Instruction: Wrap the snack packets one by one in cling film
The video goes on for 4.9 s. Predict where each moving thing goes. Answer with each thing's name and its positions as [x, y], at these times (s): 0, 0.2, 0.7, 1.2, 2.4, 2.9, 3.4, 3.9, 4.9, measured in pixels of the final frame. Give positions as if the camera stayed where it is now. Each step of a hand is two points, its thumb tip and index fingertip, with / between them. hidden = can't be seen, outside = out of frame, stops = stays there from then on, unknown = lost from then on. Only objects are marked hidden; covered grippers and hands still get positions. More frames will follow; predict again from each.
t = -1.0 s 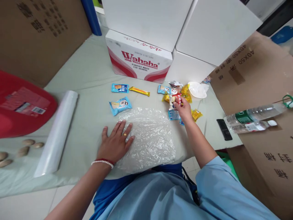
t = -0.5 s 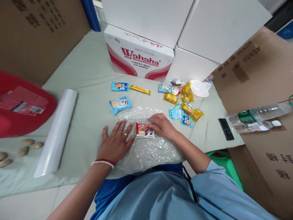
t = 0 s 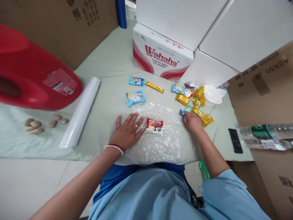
blue cracker packet: [187, 111] [182, 115] [153, 126] [152, 126] [157, 129] [157, 129] [157, 129] [159, 128] [155, 129]
sheet of cling film: [153, 133] [153, 133] [153, 133] [153, 133] [153, 133] [156, 124] [156, 123] [155, 125] [151, 129]
right hand: [185, 116]/[184, 111] [185, 110]/[182, 109] [153, 120]/[151, 118] [149, 136]/[149, 119] [177, 159]/[171, 156] [178, 125]/[177, 127] [174, 113]/[173, 109] [160, 110]/[160, 110] [156, 137]/[152, 136]

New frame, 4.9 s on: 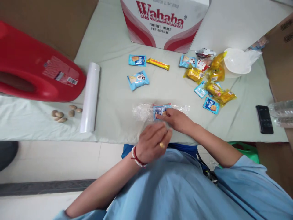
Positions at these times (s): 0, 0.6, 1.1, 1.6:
sheet of cling film: [159, 112] [157, 109] [162, 115] [166, 111]
left hand: [162, 135]/[171, 130] [154, 117]/[154, 107] [159, 116]/[165, 112] [169, 109]/[168, 106]
right hand: [163, 120]/[160, 119] [163, 117]/[157, 104] [165, 120]/[158, 109] [172, 117]/[173, 103]

